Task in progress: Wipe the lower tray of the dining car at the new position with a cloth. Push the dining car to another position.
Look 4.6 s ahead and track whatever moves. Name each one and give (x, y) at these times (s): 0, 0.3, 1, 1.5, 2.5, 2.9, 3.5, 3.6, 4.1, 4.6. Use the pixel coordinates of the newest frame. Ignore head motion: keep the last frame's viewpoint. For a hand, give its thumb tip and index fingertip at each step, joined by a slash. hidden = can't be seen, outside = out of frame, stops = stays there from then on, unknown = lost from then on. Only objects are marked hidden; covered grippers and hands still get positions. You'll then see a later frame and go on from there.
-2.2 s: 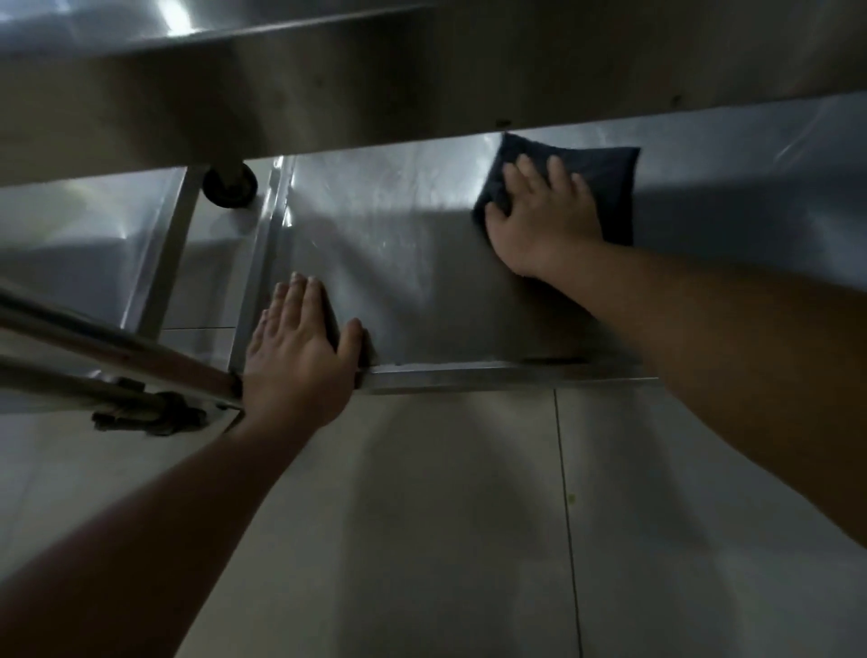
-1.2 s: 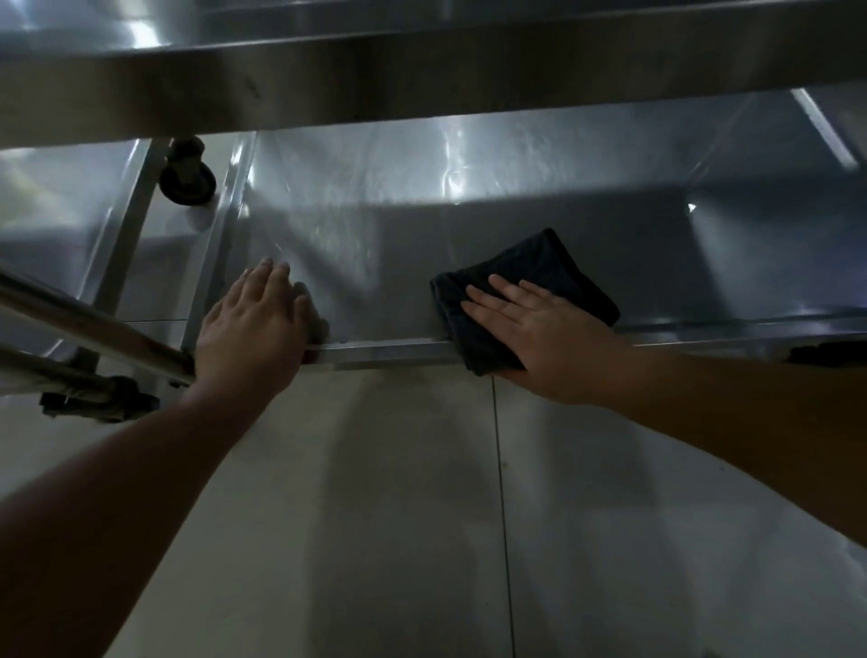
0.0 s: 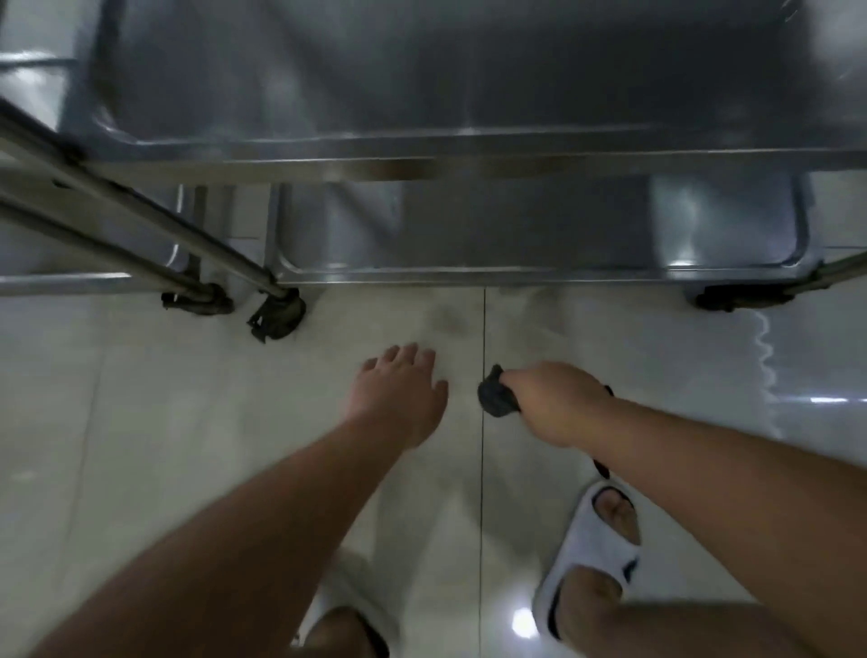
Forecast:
dark gray cloth: (504, 393) (546, 468) hidden hidden hidden hidden hidden hidden hidden hidden
left hand: (445, 375)/(428, 345) (434, 447)/(403, 411) unknown
right hand: (531, 409)/(517, 398) (600, 498)/(564, 460) unknown

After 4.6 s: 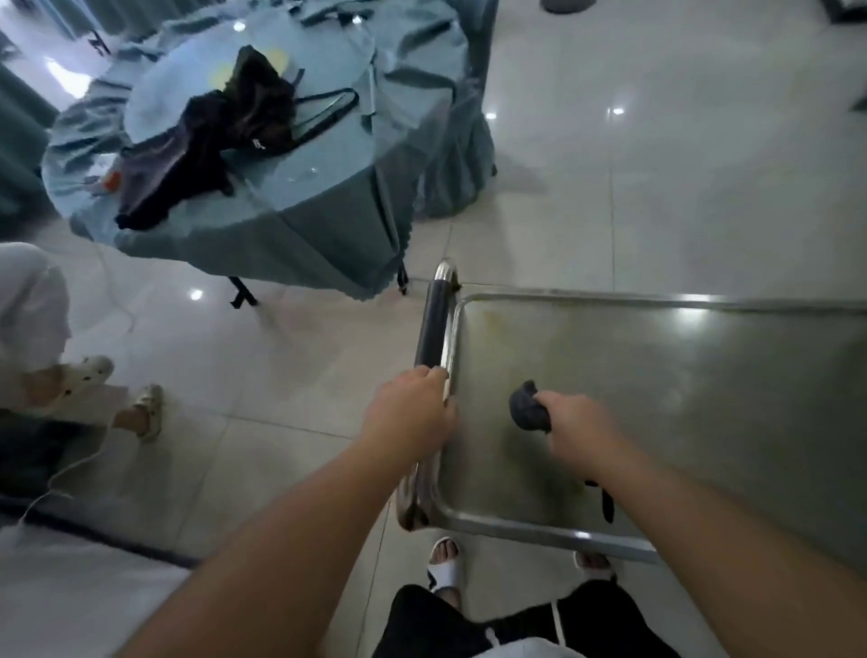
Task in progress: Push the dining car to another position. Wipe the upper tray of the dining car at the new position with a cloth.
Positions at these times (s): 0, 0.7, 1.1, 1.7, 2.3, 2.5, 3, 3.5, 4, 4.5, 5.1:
dark gray cloth: (531, 408) (469, 482) (482, 363) (493, 423) (518, 349) (521, 318) (543, 473) (574, 351) (594, 425) (633, 397) (649, 434)
left hand: (452, 392)/(443, 378) (462, 347)/(449, 313) (455, 347)/(444, 314) (458, 350)/(445, 315) (462, 354)/(447, 318) stops
right hand: (548, 428)/(535, 410) (422, 521)/(423, 481) (434, 390)/(446, 351) (446, 450)/(457, 413) (489, 365)/(494, 342) (493, 330)/(499, 304) (515, 494)/(518, 449) (547, 357)/(552, 330) (564, 440)/(569, 403) (606, 414)/(604, 381) (616, 444)/(618, 409)

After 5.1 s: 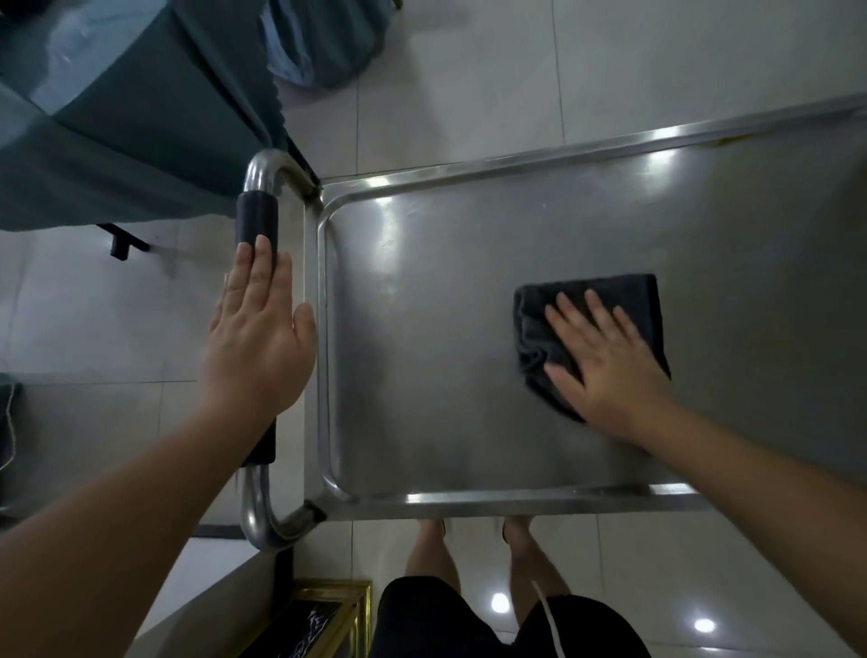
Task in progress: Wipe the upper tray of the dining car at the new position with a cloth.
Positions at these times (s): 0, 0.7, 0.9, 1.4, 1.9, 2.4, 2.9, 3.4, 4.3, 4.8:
dark gray cloth: (591, 342) (619, 211) (617, 196) (682, 438) (385, 451) (521, 442) (523, 361) (432, 347) (510, 265) (484, 249)
right hand: (548, 366)/(551, 314) (577, 222)/(584, 178) (574, 201)/(584, 159) (634, 451)/(650, 396) (359, 491)/(353, 431) (473, 445)/(514, 402) (496, 398)/(491, 343) (379, 350)/(418, 313) (458, 260)/(503, 232) (452, 288)/(448, 236)

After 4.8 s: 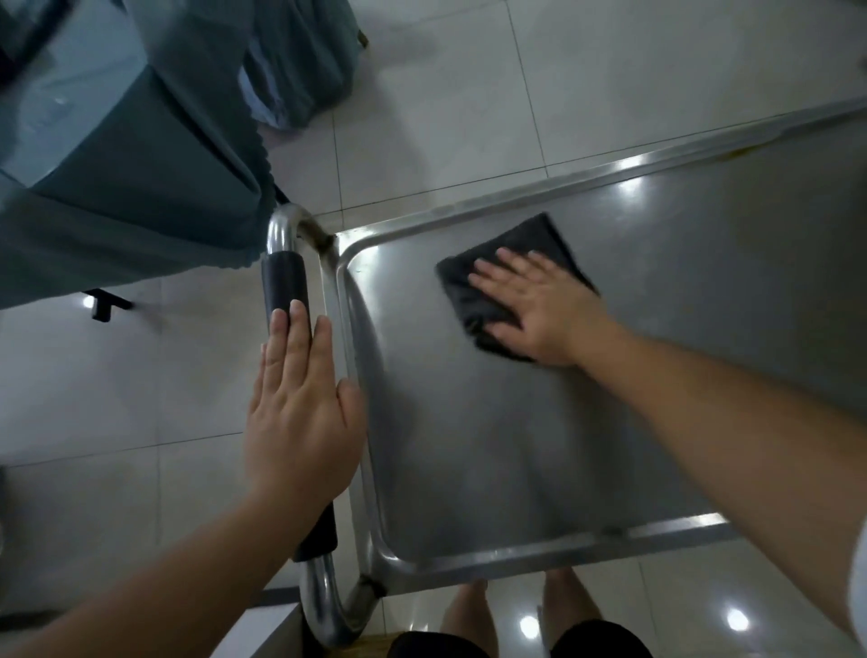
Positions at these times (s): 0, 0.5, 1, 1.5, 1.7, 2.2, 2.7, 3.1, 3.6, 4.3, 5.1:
dark gray cloth: (515, 284) (471, 253) (535, 223) (431, 235) (374, 276) (412, 452) (587, 482) (719, 460) outside outside outside
left hand: (340, 374)/(314, 317) (343, 375)/(316, 313) (340, 375)/(315, 312) (335, 373)/(308, 310) (336, 376)/(308, 314) (341, 369)/(309, 310) (377, 394)/(381, 337) (519, 431)/(512, 377) (685, 392)/(647, 343) (608, 341)/(571, 304) (602, 348)/(568, 305)
right hand: (488, 327)/(474, 273) (417, 266)/(449, 224) (492, 238)/(508, 192) (381, 248)/(398, 207) (326, 304)/(331, 265) (375, 504)/(359, 447) (560, 532)/(540, 468) (683, 497)/(666, 430) outside/(857, 396) outside (859, 274)/outside

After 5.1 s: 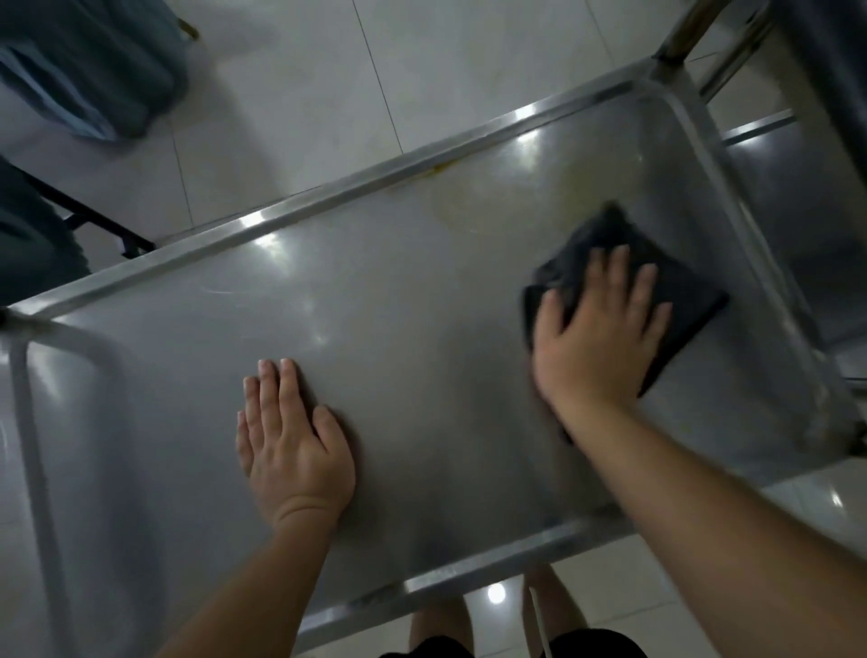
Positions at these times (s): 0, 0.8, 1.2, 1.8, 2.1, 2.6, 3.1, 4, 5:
dark gray cloth: (619, 305) (572, 205) (346, 245) (604, 135) (346, 233) (628, 98) (742, 322) (564, 149) (481, 214)
right hand: (554, 297)/(601, 258) (509, 212)/(545, 172) (325, 294)/(306, 245) (535, 146)/(577, 97) (328, 297)/(302, 241) (592, 124)/(610, 61) (699, 345)/(729, 283) (530, 182)/(540, 122) (429, 232)/(440, 170)

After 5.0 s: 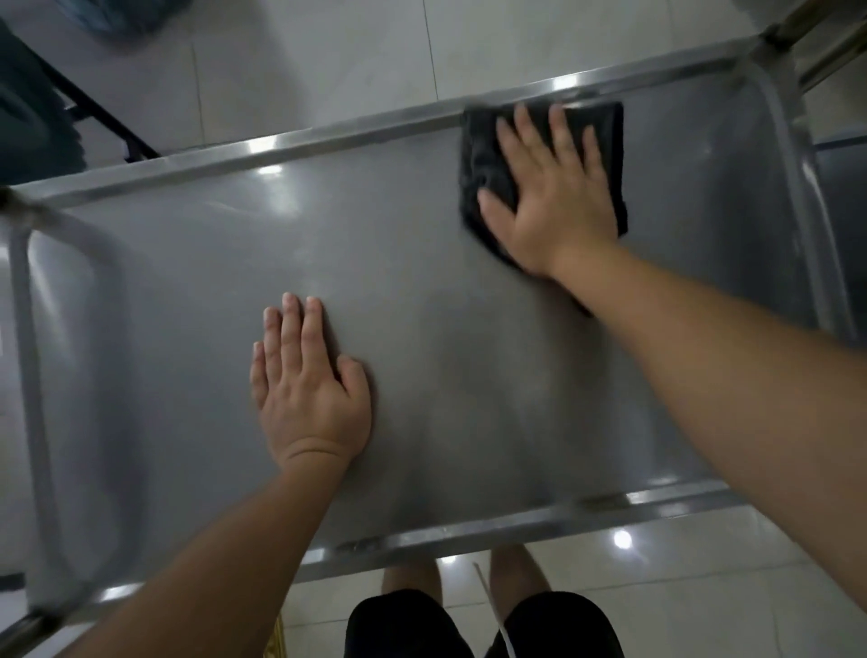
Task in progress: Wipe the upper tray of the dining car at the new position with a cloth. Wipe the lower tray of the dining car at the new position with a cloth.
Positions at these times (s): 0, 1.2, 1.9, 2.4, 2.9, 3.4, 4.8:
dark gray cloth: (542, 179) (411, 160) (438, 438) (442, 506) (388, 610) outside outside
left hand: (339, 357)/(303, 301) (339, 359)/(302, 303) (334, 365)/(300, 301) (322, 372)/(301, 323) (322, 580)/(323, 530) outside outside
right hand: (485, 189)/(506, 123) (349, 170)/(377, 102) (379, 489)/(390, 401) (421, 558)/(396, 492) (431, 637)/(407, 601) outside outside

